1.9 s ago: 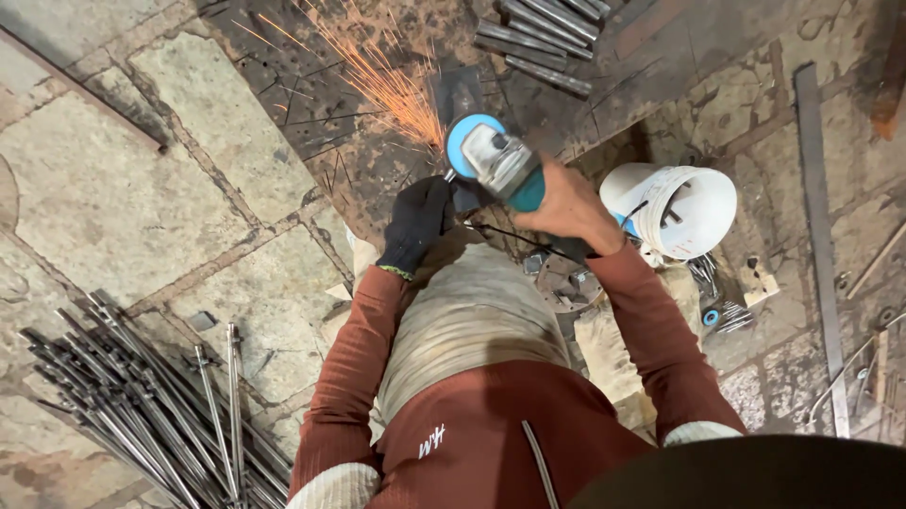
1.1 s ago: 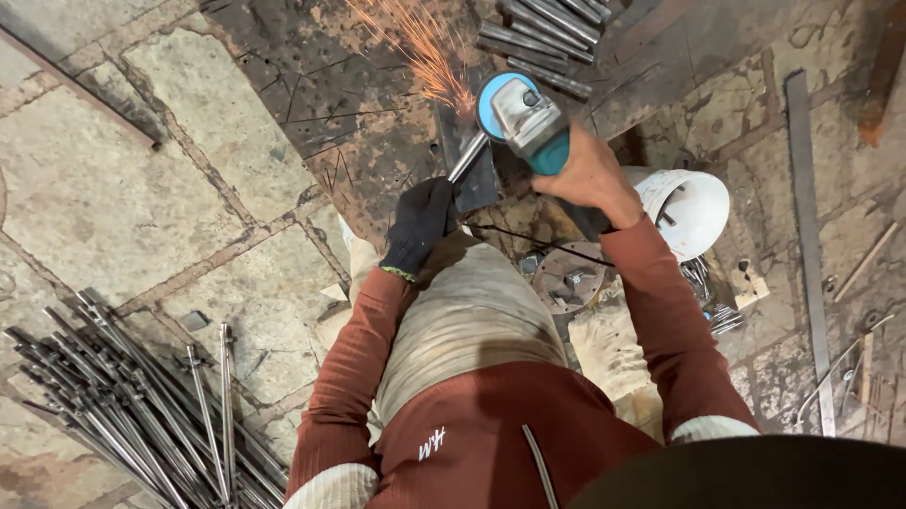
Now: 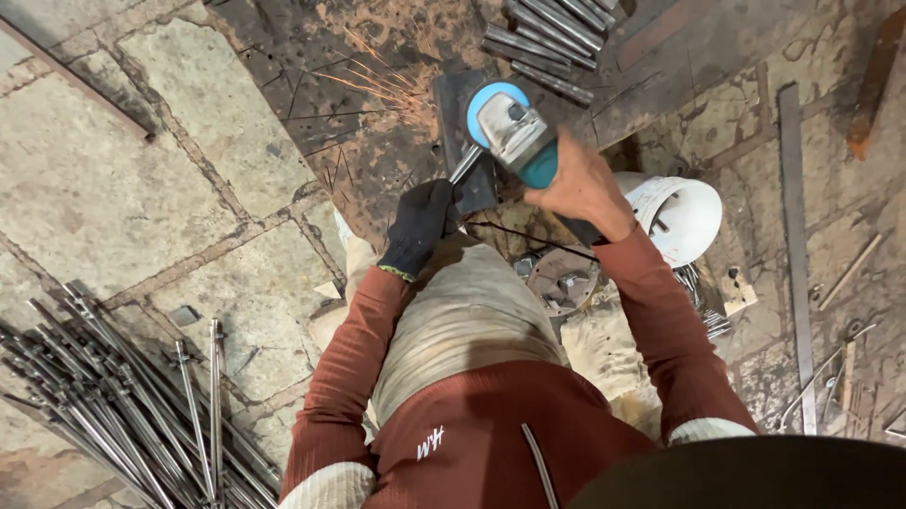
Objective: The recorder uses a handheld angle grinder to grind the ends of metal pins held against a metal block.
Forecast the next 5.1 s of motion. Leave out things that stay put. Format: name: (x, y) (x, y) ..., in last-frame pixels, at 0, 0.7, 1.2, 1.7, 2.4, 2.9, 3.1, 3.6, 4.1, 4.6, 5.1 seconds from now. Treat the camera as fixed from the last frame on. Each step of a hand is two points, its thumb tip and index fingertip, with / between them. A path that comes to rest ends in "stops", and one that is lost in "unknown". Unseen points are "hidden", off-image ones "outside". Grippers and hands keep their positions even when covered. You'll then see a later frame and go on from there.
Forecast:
teal angle grinder with blue disc: (528, 147) (510, 169) (524, 161) (572, 141) (528, 194) (525, 194) (515, 205) stops
short shiny metal pin: (466, 165) (459, 178) (462, 171) (472, 154) (461, 165) (456, 174) (480, 142) (456, 173) (458, 170) (467, 151) (461, 166)
left hand: (447, 183)/(459, 197) (450, 186)/(459, 191) (446, 188)/(454, 189) (443, 186)/(446, 181) (446, 187)/(444, 182) (444, 194)/(440, 185) (444, 194)/(438, 181) (443, 192)/(440, 186) (443, 190)/(441, 186) (443, 189)/(445, 184) (443, 190)/(448, 194)
right hand: (531, 193)/(551, 137) (518, 213)/(532, 145) (522, 207)/(532, 137) (559, 185)/(588, 136) (514, 234)/(529, 197) (510, 233)/(535, 181) (508, 246)/(528, 178) (511, 234)/(533, 193) (509, 236)/(528, 192) (504, 245)/(528, 184) (510, 242)/(525, 195)

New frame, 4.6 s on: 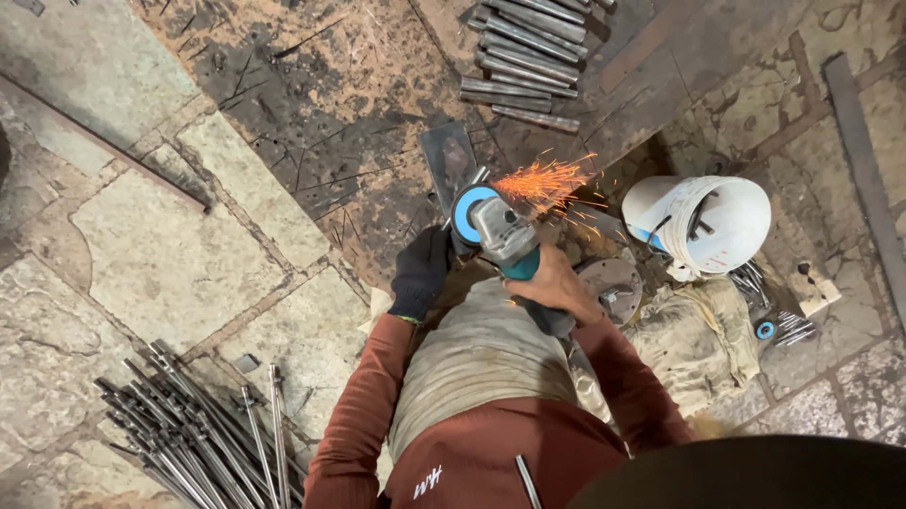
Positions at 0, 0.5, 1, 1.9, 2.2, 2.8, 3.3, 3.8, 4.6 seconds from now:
teal angle grinder with blue disc: (512, 243) (517, 239) (516, 225) (506, 242) (521, 230) (504, 248) (547, 201) (539, 177) (550, 171)
right hand: (507, 282)/(526, 220) (512, 279)/(525, 230) (504, 264)/(518, 217) (503, 283)/(512, 235) (508, 269)/(519, 232) (502, 286)/(515, 227) (533, 244)/(549, 202) (529, 223)/(542, 189) (540, 220)/(552, 177)

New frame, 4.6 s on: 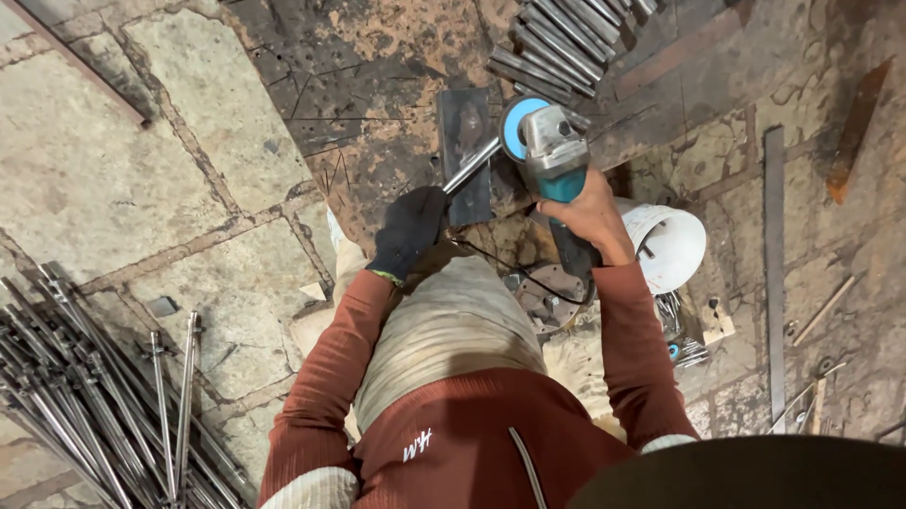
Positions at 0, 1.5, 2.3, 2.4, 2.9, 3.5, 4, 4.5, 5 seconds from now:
teal angle grinder with blue disc: (558, 160) (510, 183) (527, 226) (521, 227) (514, 226) (512, 224) (527, 230) (521, 222) (518, 223)
left hand: (440, 193)/(443, 200) (450, 193)/(450, 188) (443, 190)/(442, 172) (444, 191)/(441, 173) (446, 189)/(448, 171) (441, 181)/(445, 173) (444, 174)/(446, 166) (450, 184)/(451, 166) (445, 177)/(448, 168)
right hand: (540, 206)/(557, 167) (506, 231)/(515, 178) (515, 265)/(529, 222) (511, 263)/(531, 208) (503, 264)/(524, 207) (501, 263)/(522, 207) (515, 270)/(531, 221) (509, 261)/(530, 215) (507, 260)/(529, 212)

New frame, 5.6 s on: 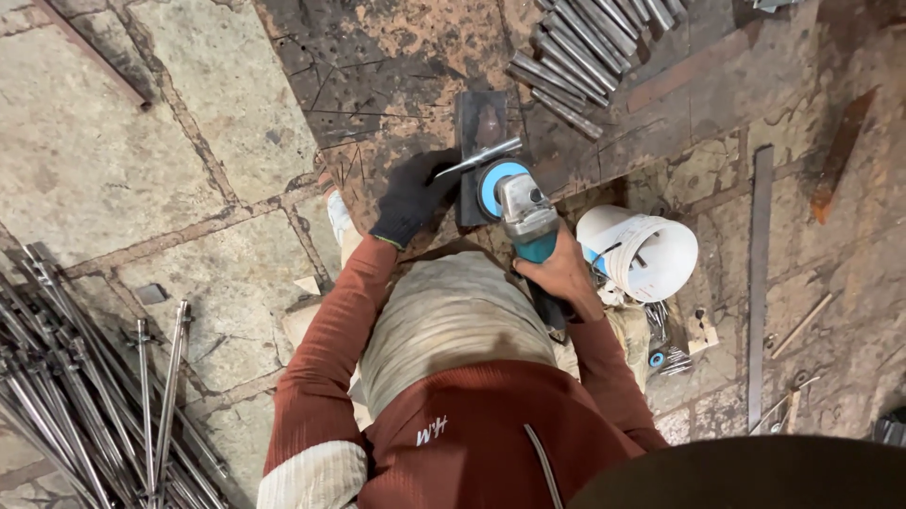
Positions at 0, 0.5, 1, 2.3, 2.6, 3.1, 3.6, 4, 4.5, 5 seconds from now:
teal angle grinder with blue disc: (531, 223) (521, 218) (519, 216) (513, 213) (508, 212) (512, 208) (523, 213) (513, 209) stops
short shiny metal pin: (480, 157) (478, 161) (475, 157) (465, 156) (460, 156) (465, 148) (465, 155) stops
left hand: (455, 172)/(455, 155) (453, 182)/(453, 161) (448, 174)/(449, 160) (446, 174)/(446, 159) (442, 173)/(445, 156) (439, 160)/(442, 153) (445, 172)/(443, 151) (443, 173)/(442, 156) (441, 168)/(441, 157) (435, 156)/(440, 153)
right hand: (518, 261)/(539, 216) (508, 255)/(533, 212) (506, 253)/(531, 199) (500, 250)/(521, 208) (496, 249)/(521, 199) (501, 245)/(529, 195) (510, 249)/(528, 206) (500, 245)/(523, 202) (499, 248)/(526, 203) (501, 244)/(526, 193)

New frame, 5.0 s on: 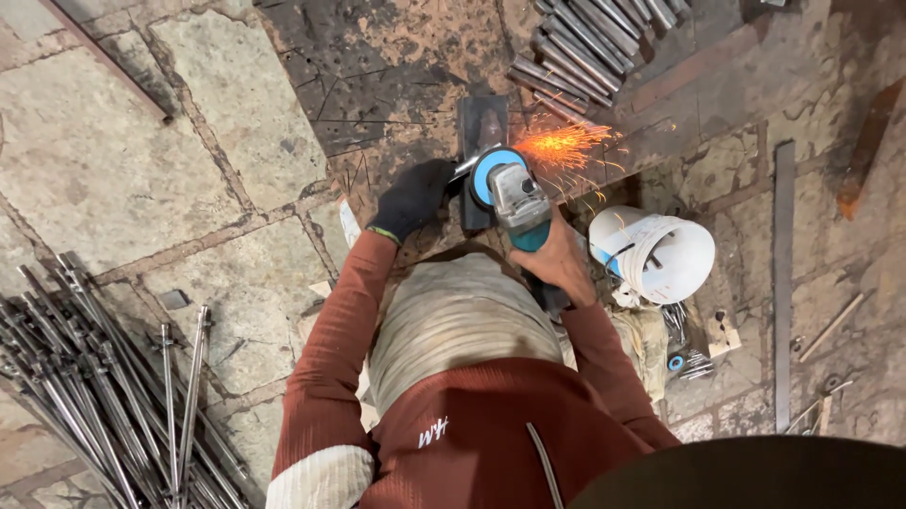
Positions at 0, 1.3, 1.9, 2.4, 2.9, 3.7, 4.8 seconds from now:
teal angle grinder with blue disc: (524, 213) (521, 211) (527, 206) (522, 198) (535, 199) (544, 212) (536, 160)
short shiny metal pin: (469, 164) (465, 162) (461, 158) (461, 148) (459, 144) (439, 172) (470, 157)
left hand: (445, 167)/(450, 163) (446, 167)/(446, 162) (451, 170)/(449, 154) (437, 155)/(443, 157) (439, 146)/(451, 165) (420, 180)/(419, 163) (442, 167)/(446, 159)
right hand: (512, 251)/(536, 200) (508, 249)/(533, 195) (513, 244)/(535, 199) (512, 235)/(535, 189) (522, 236)/(543, 190) (526, 248)/(545, 210) (526, 203)/(545, 161)

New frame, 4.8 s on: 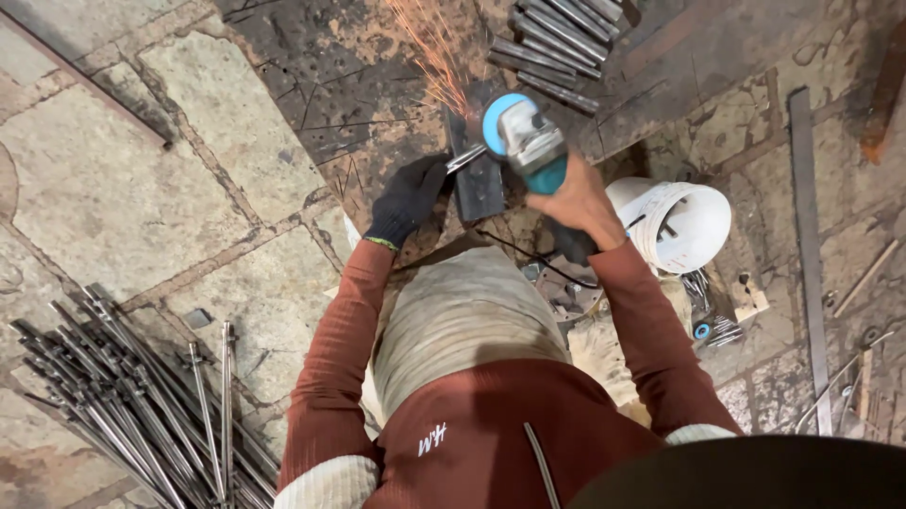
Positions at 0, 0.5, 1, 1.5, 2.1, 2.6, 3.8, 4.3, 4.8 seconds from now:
teal angle grinder with blue disc: (537, 153) (543, 150) (542, 148) (543, 141) (529, 144) (513, 145) (542, 138) (541, 140) (518, 146)
left hand: (441, 169)/(445, 160) (446, 174)/(444, 159) (440, 172)/(442, 162) (441, 167)/(440, 156) (438, 153)/(445, 169) stops
right hand: (529, 198)/(546, 153) (535, 197)/(559, 150) (532, 194)/(552, 146) (533, 188)/(556, 134) (525, 190)/(549, 135) (514, 190)/(542, 134) (536, 187)/(557, 140) (534, 189)/(554, 134) (521, 194)/(553, 131)

